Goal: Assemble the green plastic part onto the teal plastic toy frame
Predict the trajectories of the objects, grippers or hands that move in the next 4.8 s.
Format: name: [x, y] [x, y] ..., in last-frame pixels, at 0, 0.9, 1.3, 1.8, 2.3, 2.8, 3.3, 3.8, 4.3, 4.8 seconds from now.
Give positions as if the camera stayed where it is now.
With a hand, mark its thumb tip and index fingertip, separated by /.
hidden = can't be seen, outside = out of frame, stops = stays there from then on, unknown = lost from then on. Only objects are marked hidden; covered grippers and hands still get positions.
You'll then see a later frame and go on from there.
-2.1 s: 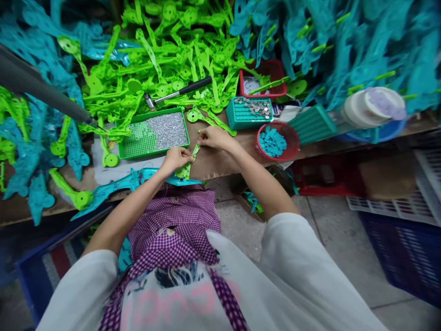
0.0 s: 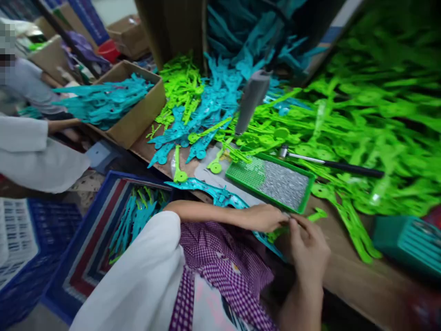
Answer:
green plastic arm with round hub: [300, 223] [293, 219] [297, 222] [297, 222] [298, 223] [300, 224] [299, 223] [300, 223] [290, 227] [301, 225]
right hand: [294, 223]/[291, 220] [280, 221]/[273, 219] [287, 226]/[280, 220] [286, 229]/[279, 225] [284, 226]/[281, 225] [288, 230]/[284, 230] [281, 226]/[284, 228] [277, 225]/[282, 228] [302, 210]/[298, 204] [261, 218]/[259, 218]

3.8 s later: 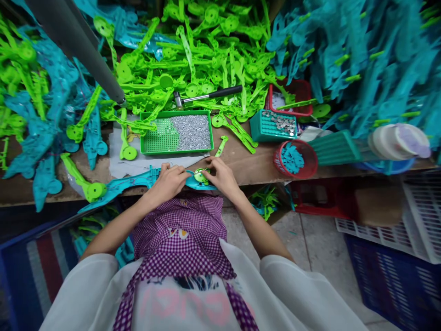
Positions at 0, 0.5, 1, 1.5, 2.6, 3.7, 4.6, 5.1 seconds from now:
green plastic arm with round hub: [214, 159] [211, 167] [215, 161] [215, 160] [214, 156] [210, 159] [201, 163] [199, 162]
left hand: [186, 178]/[191, 178] [184, 176]/[188, 180] [186, 172]/[188, 172] [182, 171]/[187, 172] [184, 171]/[186, 168] [134, 147]/[128, 147] [35, 160]/[30, 152] [16, 138]/[22, 143]
right hand: [203, 171]/[207, 171] [204, 153]/[201, 149] [190, 176]/[189, 176] [188, 177]/[187, 177] [188, 175]/[188, 178] [189, 186]/[187, 181] [186, 187]/[183, 185] [184, 187]/[183, 183]

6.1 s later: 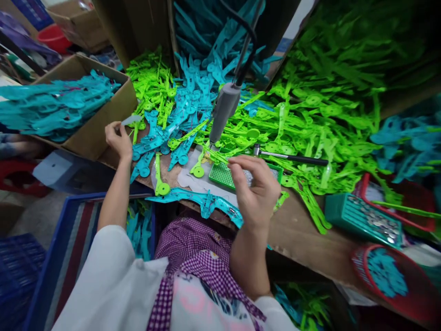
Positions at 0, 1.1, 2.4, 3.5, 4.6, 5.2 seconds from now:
green plastic arm with round hub: [279, 204] [284, 216] [281, 216] [283, 214] [278, 215] [278, 215]
translucent plastic blade piece: [131, 120] [294, 221] [281, 215] [290, 207] [280, 216] [294, 221]
left hand: [120, 128]/[120, 126] [259, 221]/[264, 213] [259, 217]/[262, 217] [255, 216]/[258, 215] [257, 216]/[267, 211] [256, 216]/[267, 211]
right hand: [232, 172]/[227, 169] [291, 225]/[288, 222] [277, 218]/[287, 212] [270, 216]/[264, 215] [283, 215]/[283, 218] [296, 215]/[292, 219]

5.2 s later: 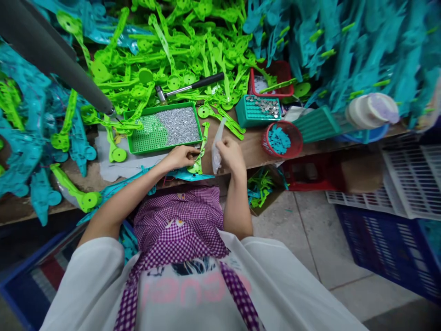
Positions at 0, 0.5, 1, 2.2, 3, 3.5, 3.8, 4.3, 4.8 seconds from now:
translucent plastic blade piece: [217, 147] hidden hidden [206, 150] stops
left hand: [192, 163]/[200, 153] [192, 163]/[200, 153] [192, 163]/[200, 153] [192, 163]/[200, 153] [192, 161]/[201, 152] [193, 161]/[201, 153] [193, 162]/[201, 154] [192, 164]/[200, 153] [189, 161]/[190, 150]

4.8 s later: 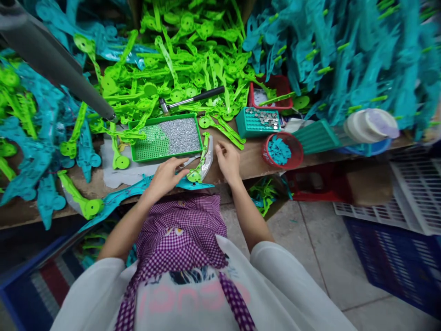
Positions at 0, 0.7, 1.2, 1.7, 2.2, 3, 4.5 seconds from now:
left hand: [190, 169]/[191, 158] [193, 174]/[204, 167] [194, 173]/[207, 161] [197, 172]/[207, 168] [199, 175]/[207, 169] [200, 174]/[208, 168] [205, 184]/[199, 162]
right hand: [216, 146]/[215, 142] [209, 138]/[210, 135] [209, 137]/[211, 136] [210, 137]/[209, 137] [209, 144]/[207, 138] [211, 158]/[206, 145] [217, 140]/[218, 141]

